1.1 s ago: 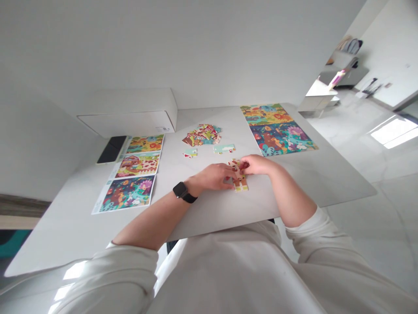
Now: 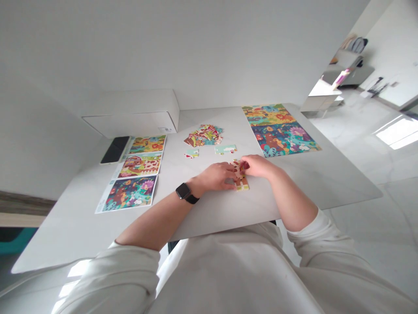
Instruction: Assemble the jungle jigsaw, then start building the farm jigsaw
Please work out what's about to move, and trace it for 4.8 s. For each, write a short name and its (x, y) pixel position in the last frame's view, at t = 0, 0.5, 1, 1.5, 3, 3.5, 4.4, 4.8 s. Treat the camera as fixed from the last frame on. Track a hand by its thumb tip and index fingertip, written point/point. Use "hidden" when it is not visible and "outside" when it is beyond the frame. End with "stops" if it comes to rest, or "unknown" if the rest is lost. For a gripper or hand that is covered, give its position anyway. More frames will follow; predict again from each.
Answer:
left hand: (237, 188)/(239, 183) (237, 188)/(242, 179) (237, 188)/(242, 179) (237, 188)/(242, 180) (209, 154)/(209, 146) (207, 153)/(207, 145) (203, 144)/(204, 141) (196, 133)/(199, 136)
right hand: (243, 173)/(240, 169) (243, 172)/(237, 163) (244, 172)/(238, 162) (242, 172)/(238, 163) (217, 141)/(218, 137) (225, 141)/(225, 133) (213, 143)/(208, 139) (215, 139)/(213, 135)

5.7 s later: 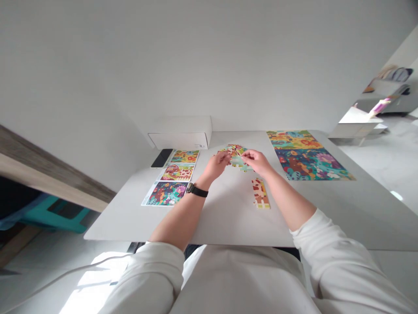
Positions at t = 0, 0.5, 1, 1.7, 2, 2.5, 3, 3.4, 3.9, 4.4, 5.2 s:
mint and green puzzle piece: (237, 161) (233, 156) (230, 159) (230, 158) (227, 159) (220, 162) (222, 163) (228, 162) stops
left hand: (230, 157)/(232, 160) (229, 161)/(226, 168) (226, 161)/(223, 169) (213, 162)/(215, 159) (219, 172)/(221, 167) (219, 172)/(222, 167) (219, 172)/(223, 168) (218, 172)/(223, 170) (221, 172)/(226, 170) (222, 172)/(227, 170) (225, 172)/(230, 170)
right hand: (240, 158)/(241, 158) (242, 155)/(241, 158) (236, 169)/(233, 161) (240, 166)/(236, 161) (238, 166)/(234, 161) (232, 169)/(228, 167) (236, 167)/(230, 164) (249, 163)/(244, 159) (236, 172)/(231, 164) (236, 170)/(230, 162) (239, 170)/(234, 163)

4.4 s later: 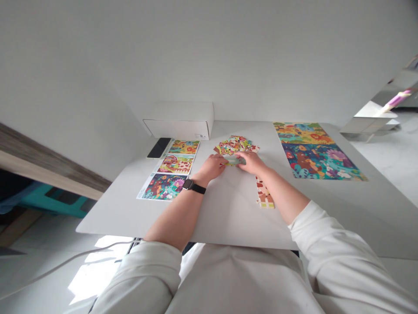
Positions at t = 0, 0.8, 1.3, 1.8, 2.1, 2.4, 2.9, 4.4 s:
mint sky puzzle section: (243, 160) (247, 161) (252, 162) stops
left hand: (223, 166)/(229, 164) (227, 166)/(232, 164) (235, 169)/(239, 163) (239, 174)/(241, 165) (238, 172)/(241, 166) (237, 172)/(241, 166) (222, 155)/(223, 148) (238, 144)/(231, 146)
right hand: (238, 165)/(233, 155) (242, 164)/(237, 156) (254, 153)/(249, 150) (252, 161)/(249, 159) (256, 165)/(254, 157) (255, 166)/(252, 158) (253, 163)/(253, 158) (246, 146)/(248, 153)

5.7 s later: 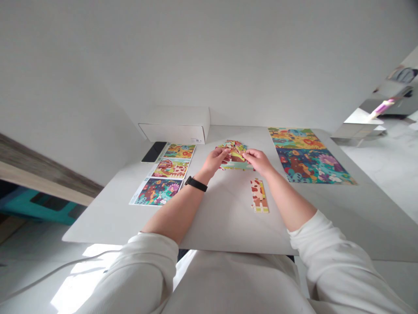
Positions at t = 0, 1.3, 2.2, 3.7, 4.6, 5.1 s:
brown puzzle piece with yellow stripe: (236, 154) (238, 182) (226, 204) stops
left hand: (231, 149)/(229, 155) (237, 174)/(231, 174) (222, 200)/(220, 200) (218, 158)/(216, 150) (210, 153)/(208, 147) (217, 155)/(214, 152)
right hand: (241, 154)/(245, 160) (243, 188)/(239, 176) (232, 209)/(228, 205) (242, 178)/(238, 178) (231, 151)/(229, 146) (229, 146)/(223, 145)

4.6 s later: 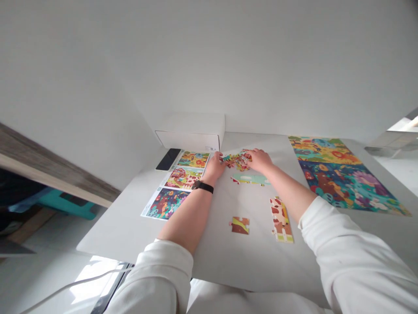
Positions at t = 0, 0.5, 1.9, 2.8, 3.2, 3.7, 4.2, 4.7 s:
pale blue and red puzzle piece: hidden hidden (245, 144) (248, 160) (241, 163) (222, 167) (218, 175) (234, 176)
mint sky corner puzzle piece: hidden hidden hidden (254, 160) (252, 163) (272, 161) (274, 177) (273, 178)
left hand: (225, 162)/(223, 156) (232, 165)/(229, 161) (246, 168)/(250, 165) (250, 170)/(249, 166) (244, 169)/(243, 167) (224, 167)/(218, 165) (216, 173)/(214, 170) (238, 182)/(238, 177)
right hand: (247, 161)/(246, 156) (244, 155)/(239, 153) (244, 144)/(245, 142) (249, 168)/(248, 160) (246, 169)/(245, 162) (267, 163)/(265, 159) (272, 186)/(268, 176) (272, 185)/(269, 179)

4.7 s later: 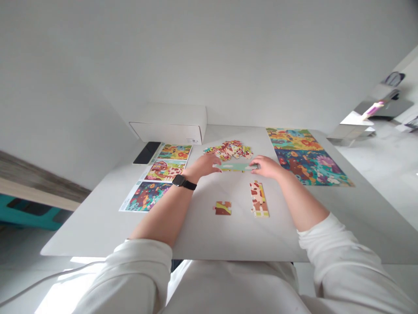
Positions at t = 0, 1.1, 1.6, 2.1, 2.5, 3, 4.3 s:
pale blue and red puzzle piece: (216, 166) (201, 166) stops
left hand: (220, 171)/(220, 166) (202, 156)/(205, 151) (200, 167)/(203, 162) (202, 163)/(205, 159) (207, 148)/(203, 159) (208, 150)/(210, 151) (211, 153)/(212, 149)
right hand: (252, 172)/(249, 167) (252, 169)/(250, 165) (252, 168)/(250, 164) (252, 168)/(249, 165) (253, 165)/(251, 163) (258, 156)/(253, 157) (237, 151)/(238, 146)

